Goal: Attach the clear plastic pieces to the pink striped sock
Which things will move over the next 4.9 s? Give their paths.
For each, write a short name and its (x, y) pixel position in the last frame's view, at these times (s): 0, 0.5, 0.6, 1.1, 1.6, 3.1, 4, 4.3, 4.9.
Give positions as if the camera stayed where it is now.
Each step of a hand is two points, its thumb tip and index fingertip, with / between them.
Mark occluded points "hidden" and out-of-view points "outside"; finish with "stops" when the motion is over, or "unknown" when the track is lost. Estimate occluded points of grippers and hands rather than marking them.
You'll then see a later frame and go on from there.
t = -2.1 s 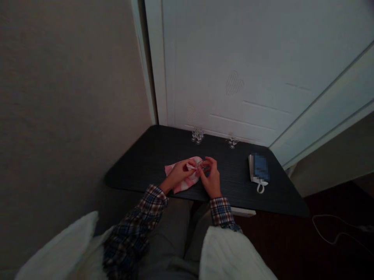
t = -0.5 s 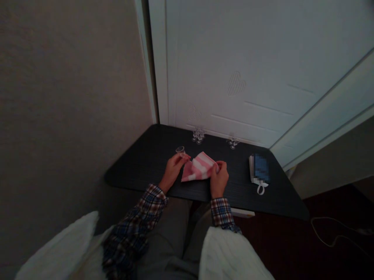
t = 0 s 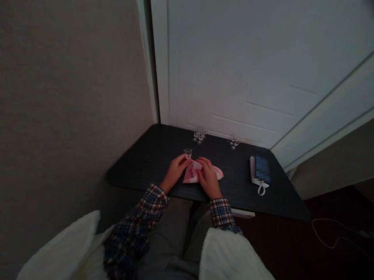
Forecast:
small clear stemmed glass: (188, 155) (193, 158) (196, 161) (199, 166) (198, 165) (198, 163) (196, 166) stops
left hand: (192, 160)/(193, 158) (195, 165)/(195, 164) (197, 167)/(196, 166) (199, 171)/(197, 170) (198, 170)/(197, 170) (195, 164)/(195, 164) (197, 168)/(197, 166) (197, 169)/(197, 167) (195, 165)/(195, 162)
right hand: (197, 169)/(197, 161) (199, 168)/(200, 165) (200, 168)/(201, 165) (206, 166)/(207, 162) (204, 168)/(204, 164) (202, 168)/(203, 165) (205, 166)/(205, 163) (206, 166)/(206, 163) (203, 167)/(203, 164)

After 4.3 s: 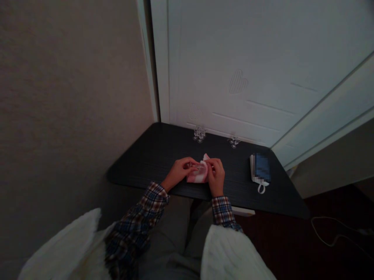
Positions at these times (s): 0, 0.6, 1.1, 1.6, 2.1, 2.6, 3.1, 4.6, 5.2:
left hand: (197, 167)/(198, 165) (195, 163)/(195, 160) (194, 161)/(194, 158) (196, 165)/(197, 162) (196, 163)/(196, 161) (195, 162)/(195, 159) (195, 162)/(196, 159) (194, 162)/(194, 159) (196, 164)/(196, 163)

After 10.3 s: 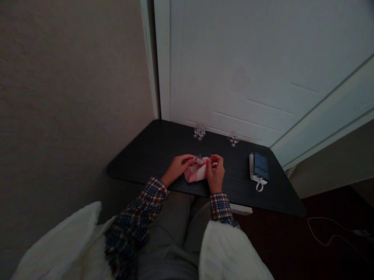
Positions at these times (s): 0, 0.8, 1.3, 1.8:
right hand: (208, 160)/(211, 156) (210, 160)/(212, 155) (212, 160)/(215, 155) (202, 163)/(202, 159)

